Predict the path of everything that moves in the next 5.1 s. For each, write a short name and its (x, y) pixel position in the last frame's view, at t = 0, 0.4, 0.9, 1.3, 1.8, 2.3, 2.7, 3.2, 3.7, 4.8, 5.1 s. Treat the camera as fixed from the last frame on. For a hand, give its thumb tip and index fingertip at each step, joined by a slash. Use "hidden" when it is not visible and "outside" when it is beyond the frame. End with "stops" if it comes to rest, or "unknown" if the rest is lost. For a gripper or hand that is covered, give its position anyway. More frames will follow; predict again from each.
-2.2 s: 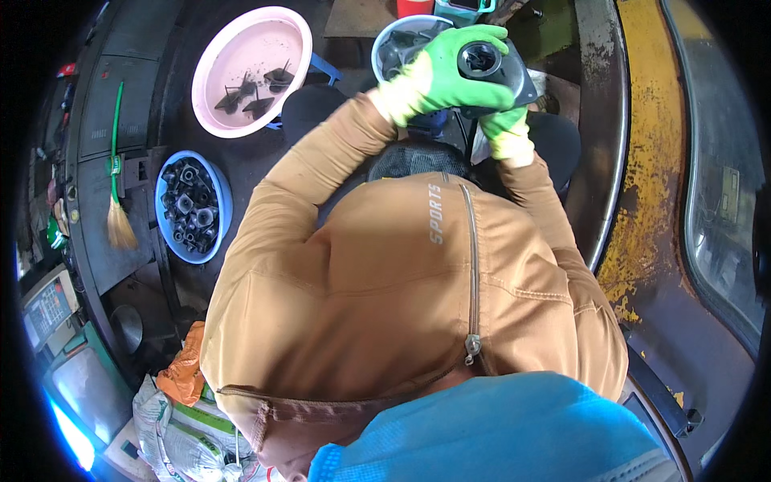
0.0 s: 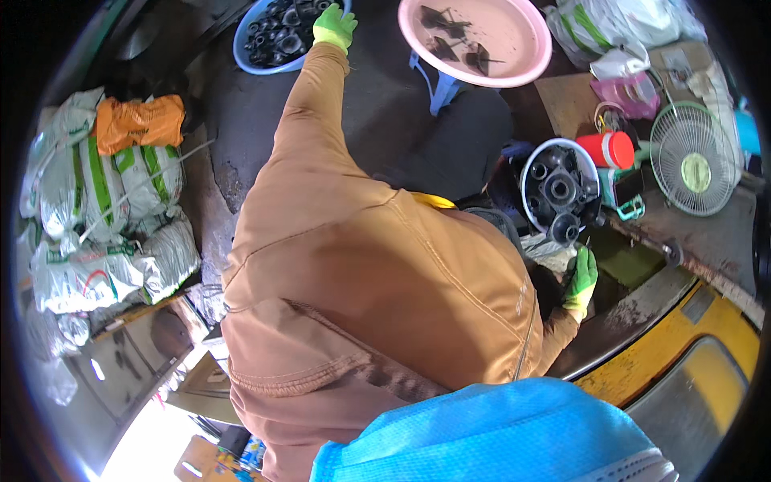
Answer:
black plastic horn with square flange: (559, 189) (559, 189) (572, 197) (599, 227) (595, 257) (585, 265) (581, 265) (598, 271) (589, 271) (600, 273) (591, 278)
small trimming knife: (587, 246) (604, 263) (595, 250) (601, 256) hidden hidden hidden hidden hidden hidden hidden
left hand: (351, 23)/(348, 16) (530, 112)/(543, 110) (562, 213)/(579, 191) (596, 249)/(616, 223) (591, 274)/(611, 250) (572, 281)/(593, 277) (565, 268)/(593, 277) (585, 285)/(612, 275) (575, 285)/(601, 283) (588, 287)/(616, 278) (573, 292)/(600, 290)
right hand: (577, 253)/(574, 246) (600, 266)/(592, 255) (590, 245)/(591, 238) (589, 250)/(579, 229) (580, 236)/(601, 232) (548, 259)/(576, 235) (553, 249)/(585, 229) (576, 252)/(598, 247) (561, 263)/(586, 241) (582, 253)/(603, 243) (549, 262)/(584, 242)

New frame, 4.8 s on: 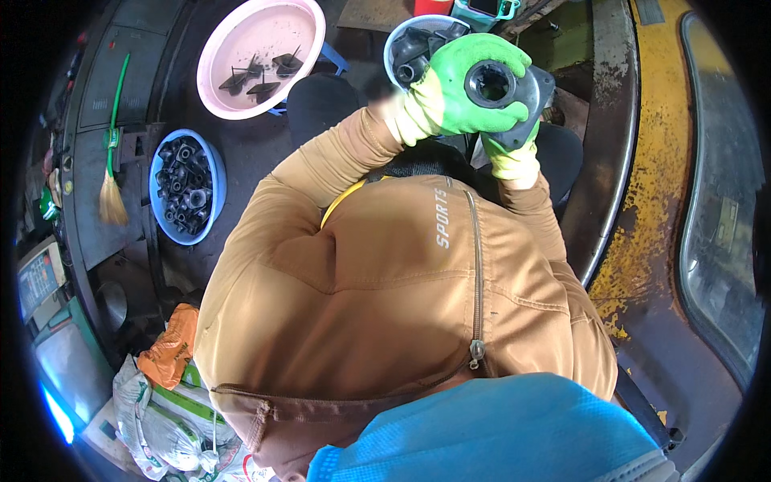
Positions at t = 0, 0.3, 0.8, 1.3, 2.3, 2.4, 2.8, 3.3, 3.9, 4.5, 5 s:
black plastic horn with square flange: (500, 90) (494, 106) (457, 58) (244, 92) hidden hidden hidden hidden hidden hidden hidden
black plastic horn with square flange: (479, 82) (479, 82) (479, 82) (479, 82) (479, 82) (479, 82) (483, 82) (487, 58) (500, 69) (487, 86) (469, 108)
small trimming knife: hidden hidden (471, 92) (476, 70) (518, 72) (520, 71) (521, 69) hidden hidden hidden hidden
left hand: (513, 112)/(521, 73) (500, 135)/(521, 103) (465, 76)/(475, 54) (264, 98)/(247, 91) (295, 57)/(311, 44) (390, 59)/(400, 45) (487, 95)/(485, 69) (500, 73)/(477, 17) (513, 90)/(516, 63) (505, 107)/(508, 74) (447, 141)/(500, 123)
right hand: (474, 95)/(482, 63) (465, 135)/(466, 85) (488, 78)/(456, 96) (481, 79)/(479, 84) (521, 81)/(522, 78) (520, 79)/(522, 75) (522, 76)/(523, 74) (488, 85)/(490, 65) (471, 75)/(490, 56) (463, 109)/(462, 80) (448, 123)/(450, 72)

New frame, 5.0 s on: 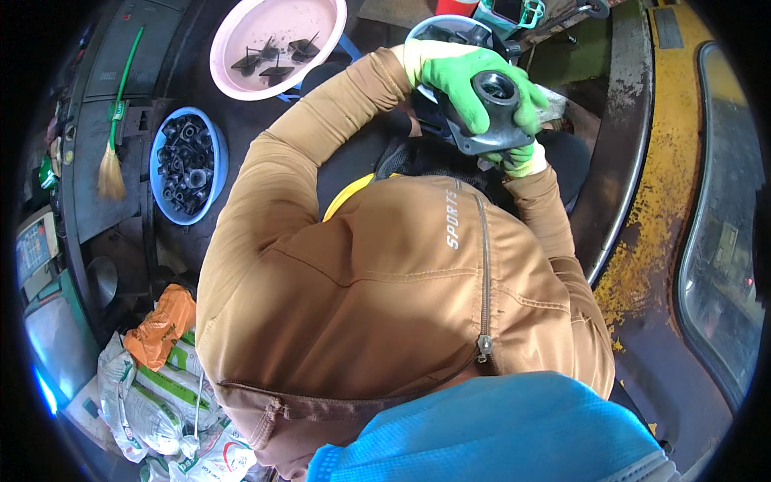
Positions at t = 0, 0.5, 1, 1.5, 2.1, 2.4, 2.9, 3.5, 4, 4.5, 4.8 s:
black plastic horn with square flange: (493, 108) (522, 82) (508, 101) (496, 113) (522, 79) (520, 78) (506, 114) (526, 75) (512, 93) (526, 71) (526, 79)
left hand: (469, 139)/(521, 127) (535, 106)/(538, 62) (516, 127)/(538, 95) (489, 141)/(521, 120) (531, 111)/(535, 60) (537, 111)/(541, 61) (500, 146)/(534, 124) (540, 100)/(536, 48) (515, 125)/(540, 87) (499, 90)/(532, 33) (537, 105)/(540, 60)
right hand: (468, 122)/(474, 72) (487, 89)/(500, 67) (482, 123)/(483, 73) (481, 112)/(473, 77) (486, 85)/(501, 61) (492, 95)/(506, 60) (488, 115)/(475, 80) (499, 85)/(522, 55) (490, 107)/(498, 66) (499, 87)/(509, 59) (495, 78)/(514, 55)

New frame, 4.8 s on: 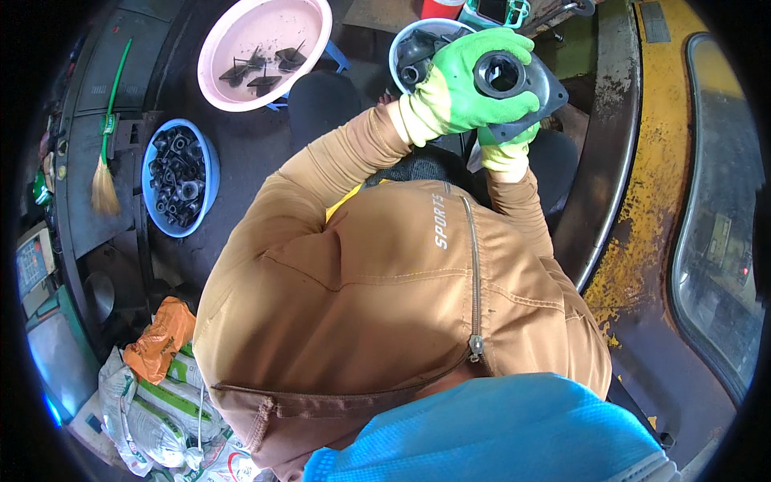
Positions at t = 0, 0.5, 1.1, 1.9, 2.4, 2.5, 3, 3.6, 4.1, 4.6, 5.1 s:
black plastic horn with square flange: (511, 83) (493, 112) outside (218, 197) hidden hidden hidden hidden hidden hidden hidden
black plastic horn with square flange: hidden hidden hidden hidden hidden hidden (461, 46) (465, 62) (499, 76) (500, 93) (486, 82)
small trimming knife: hidden hidden (476, 54) (503, 84) (505, 89) (505, 83) (519, 74) hidden hidden hidden hidden
left hand: (522, 108)/(524, 64) (498, 140)/(527, 106) outside (224, 190)/(220, 196) (243, 136)/(244, 134) (257, 103)/(261, 98) (466, 65)/(452, 40) (484, 63)/(465, 29) (520, 95)/(501, 56) (510, 113)/(515, 74) (482, 104)/(508, 59)
right hand: (480, 83)/(499, 59) (466, 142)/(471, 94) (500, 55)/(480, 55) (507, 92)/(511, 88) (506, 100)/(507, 90) (509, 96)/(513, 86) (514, 83)/(522, 79) (473, 90)/(473, 76) (467, 85)/(479, 62) (468, 113)/(477, 73) (453, 95)/(459, 61)

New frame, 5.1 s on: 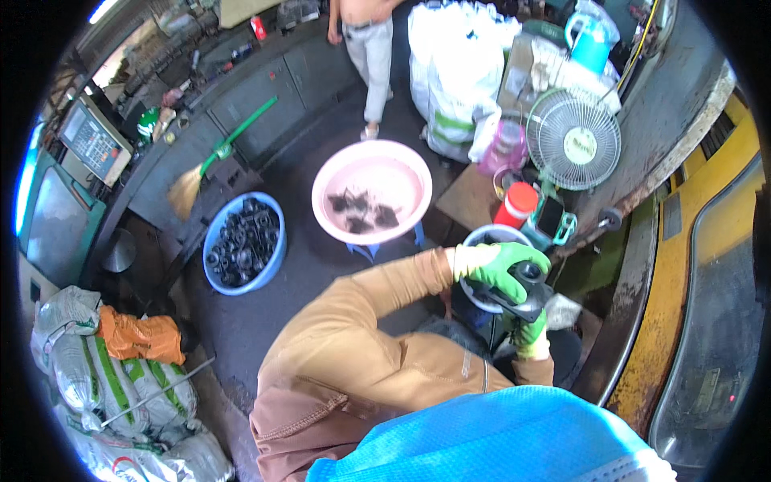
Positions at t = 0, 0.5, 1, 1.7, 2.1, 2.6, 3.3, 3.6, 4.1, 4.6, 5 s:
black plastic horn with square flange: (523, 287) (527, 277) (516, 296) (499, 324) (531, 295) (523, 301) (521, 300) (529, 291) (519, 306) (503, 313) (528, 291)
left hand: (516, 302)/(543, 271) (538, 297)/(541, 268) (523, 315)/(533, 288) (493, 338)/(516, 328) (536, 307)/(545, 280) (531, 314)/(542, 288) (508, 308)/(544, 281) (533, 311)/(543, 277) (519, 322)/(540, 301) (488, 329)/(525, 324) (533, 306)/(542, 272)
right hand: (498, 293)/(510, 268) (507, 292)/(523, 267) (490, 314)/(506, 284) (481, 328)/(495, 293) (508, 296)/(527, 277) (494, 307)/(512, 283) (496, 308)/(509, 273) (506, 291)/(528, 269) (494, 311)/(507, 282) (479, 323)/(492, 285) (513, 286)/(516, 264)

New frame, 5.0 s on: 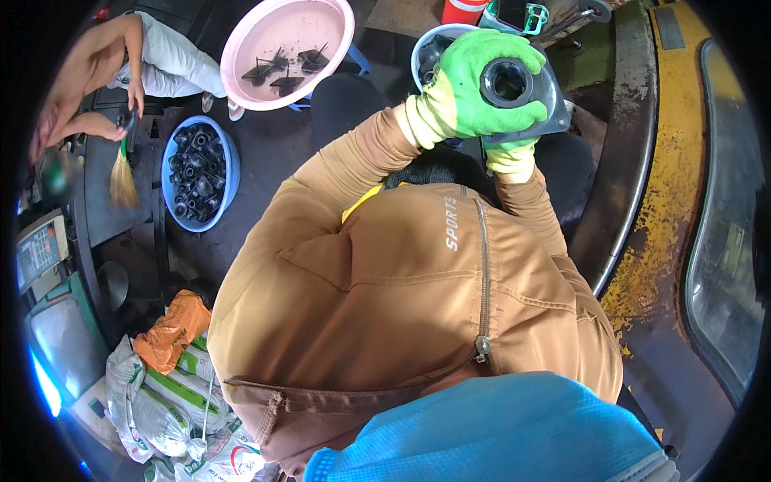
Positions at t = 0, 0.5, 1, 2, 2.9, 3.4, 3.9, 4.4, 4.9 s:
black plastic horn with square flange: (517, 93) (489, 106) (506, 71) (480, 90) (430, 33) (433, 43) (500, 39) (505, 69) (501, 58)
black plastic horn with square flange: (127, 120) (127, 120) hidden hidden hidden hidden hidden outside (393, 26)
small trimming knife: hidden hidden hidden hidden (511, 53) (484, 51) hidden hidden hidden
left hand: (529, 112)/(531, 66) (494, 132)/(522, 100) (502, 101)/(530, 41) (491, 113)/(502, 79) (457, 45)/(450, 7) (385, 8)/(405, 2) outside outside (382, 16)/(392, 10)
right hand: (492, 89)/(488, 60) (460, 140)/(460, 86) (473, 88)/(483, 50) (465, 110)/(459, 76) (501, 55)/(489, 44) (452, 49)/(454, 41) (520, 53)/(517, 48) (520, 73)/(522, 73) (493, 51)/(506, 50)

